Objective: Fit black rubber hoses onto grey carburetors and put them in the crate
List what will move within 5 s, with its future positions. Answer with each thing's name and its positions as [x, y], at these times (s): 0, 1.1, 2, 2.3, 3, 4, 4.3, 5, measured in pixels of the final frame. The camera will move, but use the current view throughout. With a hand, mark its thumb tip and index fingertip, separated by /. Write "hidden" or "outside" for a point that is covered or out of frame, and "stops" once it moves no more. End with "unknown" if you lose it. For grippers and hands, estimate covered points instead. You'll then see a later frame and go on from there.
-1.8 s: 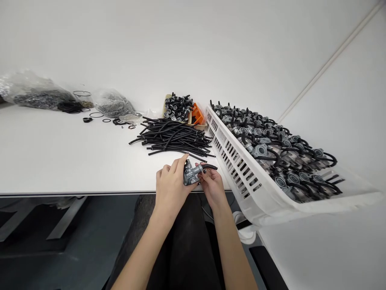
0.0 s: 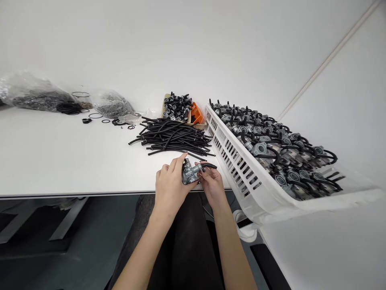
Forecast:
right hand: [201, 170]/[201, 164] [200, 166]/[200, 164] [203, 166]/[200, 163] [202, 166]/[200, 163] [203, 167]/[201, 164] [203, 166]/[204, 172] [202, 165]/[206, 173] [203, 168]/[198, 162]

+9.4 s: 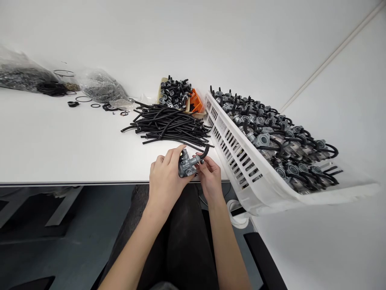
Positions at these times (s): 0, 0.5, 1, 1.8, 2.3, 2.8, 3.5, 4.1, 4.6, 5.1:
right hand: [199, 160]/[198, 155] [199, 158]/[198, 156] [201, 159]/[202, 156] [200, 157]/[202, 165] [199, 155]/[199, 152] [205, 153]/[195, 154] [198, 158]/[195, 153] [199, 158]/[195, 155] [198, 161]/[198, 158] [197, 160]/[196, 154]

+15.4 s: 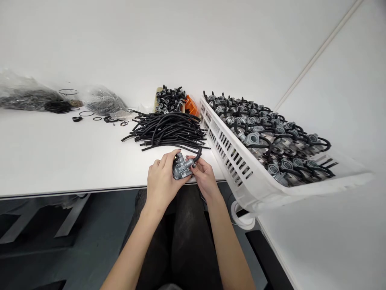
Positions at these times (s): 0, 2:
grey metal carburetor: [182, 167] [186, 249]
metal cap with curved black rubber tube: [197, 157] [201, 215]
left hand: [186, 172]/[180, 151] [174, 216]/[184, 218]
right hand: [190, 163]/[188, 158] [197, 211]/[199, 212]

